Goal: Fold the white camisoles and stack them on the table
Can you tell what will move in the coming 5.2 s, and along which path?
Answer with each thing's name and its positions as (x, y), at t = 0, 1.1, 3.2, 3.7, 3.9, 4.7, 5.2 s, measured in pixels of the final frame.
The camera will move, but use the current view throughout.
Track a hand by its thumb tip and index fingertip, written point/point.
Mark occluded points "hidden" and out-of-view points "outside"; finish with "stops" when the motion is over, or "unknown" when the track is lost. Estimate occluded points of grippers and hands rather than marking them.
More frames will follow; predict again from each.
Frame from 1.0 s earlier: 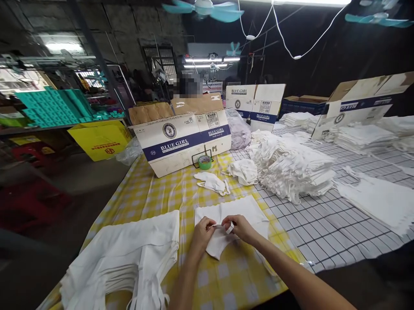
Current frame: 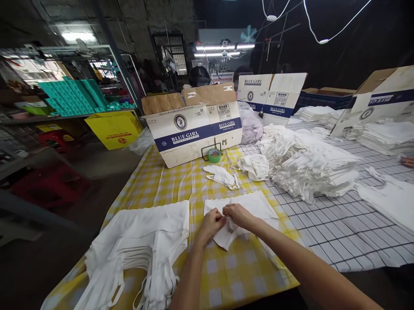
white camisole: (241, 215) (241, 214) (235, 211) (235, 190) (241, 177) (246, 241) (258, 240)
left hand: (225, 219)/(224, 225) (217, 219)/(220, 208) (207, 195)/(203, 201) (202, 181)/(196, 183) (198, 185)/(189, 187) (205, 270)/(218, 256) (194, 234)/(199, 230)
right hand: (232, 216)/(226, 219) (252, 241)/(240, 227) (258, 188)/(263, 192) (273, 171)/(273, 175) (287, 171)/(284, 172) (299, 249)/(291, 252) (320, 205)/(316, 211)

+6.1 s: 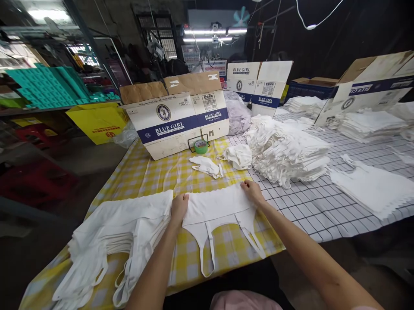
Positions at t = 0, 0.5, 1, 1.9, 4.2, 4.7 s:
white camisole: (217, 208) (217, 204) (215, 175) (104, 200) (121, 220) (121, 220)
left hand: (188, 195)/(189, 201) (188, 193)/(188, 197) (172, 171)/(174, 173) outside (205, 171)/(202, 165) unknown
right hand: (243, 184)/(247, 190) (242, 181)/(245, 186) (252, 154)/(254, 160) (169, 156)/(186, 165) unknown

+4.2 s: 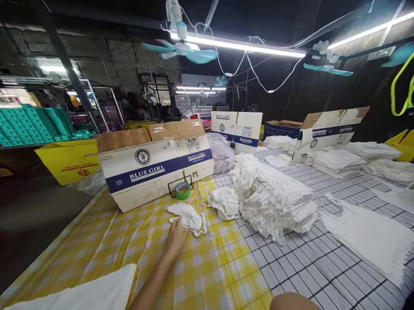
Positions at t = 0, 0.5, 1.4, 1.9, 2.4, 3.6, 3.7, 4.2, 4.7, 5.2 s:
white camisole: (188, 217) (184, 231) (158, 308) outside outside outside outside outside (169, 303) outside

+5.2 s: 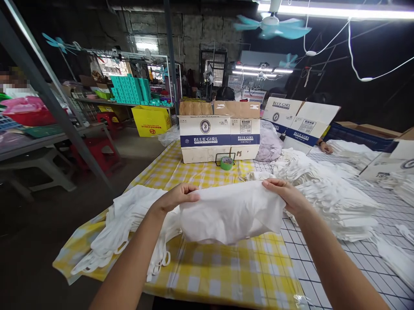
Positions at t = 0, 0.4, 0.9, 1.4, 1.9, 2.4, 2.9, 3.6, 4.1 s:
white camisole: (232, 212) (229, 214) (226, 239) (231, 236) (227, 234) (232, 230) (233, 247) (234, 224) (234, 217)
left hand: (201, 199)/(203, 200) (203, 221)/(199, 221) (209, 251)/(211, 244) (220, 254)/(218, 243) (204, 220)/(205, 217) (204, 222)/(202, 219) (226, 219)/(227, 220) (210, 206)/(212, 210) (197, 203)/(201, 198)
right hand: (264, 183)/(262, 188) (267, 225)/(268, 229) (252, 251)/(245, 235) (263, 242)/(261, 241) (260, 226)/(258, 222) (264, 227)/(262, 224) (242, 228)/(239, 234) (260, 209)/(258, 214) (274, 211)/(268, 208)

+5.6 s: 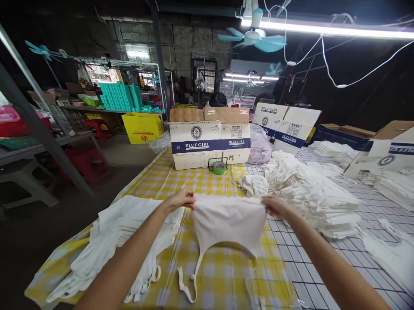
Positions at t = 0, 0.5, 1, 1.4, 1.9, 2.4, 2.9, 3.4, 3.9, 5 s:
white camisole: (229, 222) (228, 225) (231, 216) (245, 212) (262, 216) (253, 243) (226, 235) (227, 225) (229, 225) (231, 225)
left hand: (200, 201)/(198, 199) (222, 201)/(218, 206) (228, 210)/(231, 196) (210, 216)/(210, 217) (181, 195)/(180, 195) (182, 196)/(178, 197) (202, 218)/(199, 219) (199, 212)/(198, 201) (205, 230)/(205, 217) (260, 262)/(264, 248)
right hand: (262, 203)/(263, 202) (227, 210)/(227, 208) (230, 195)/(231, 201) (272, 178)/(269, 181) (348, 191)/(349, 179) (321, 203)/(314, 198) (253, 215)/(253, 220) (257, 216)/(257, 208) (258, 232)/(257, 221) (274, 275)/(280, 283)

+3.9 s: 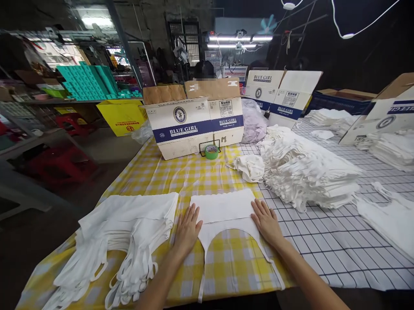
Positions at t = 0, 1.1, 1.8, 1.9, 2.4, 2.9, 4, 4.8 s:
white camisole: (224, 212) (225, 214) (231, 210) (232, 210) (231, 209) (229, 207) hidden (236, 212)
left hand: (199, 221)/(199, 208) (257, 245)/(261, 230) (227, 205)/(228, 209) (226, 206)/(228, 211) (224, 201)/(225, 203) (239, 226)/(236, 233) (244, 231)/(249, 213) (288, 250)/(292, 243)
right hand: (254, 214)/(253, 202) (272, 258)/(277, 264) (279, 257)/(282, 266) (279, 256)/(281, 265) (281, 254)/(281, 262) (291, 254)/(293, 265) unknown

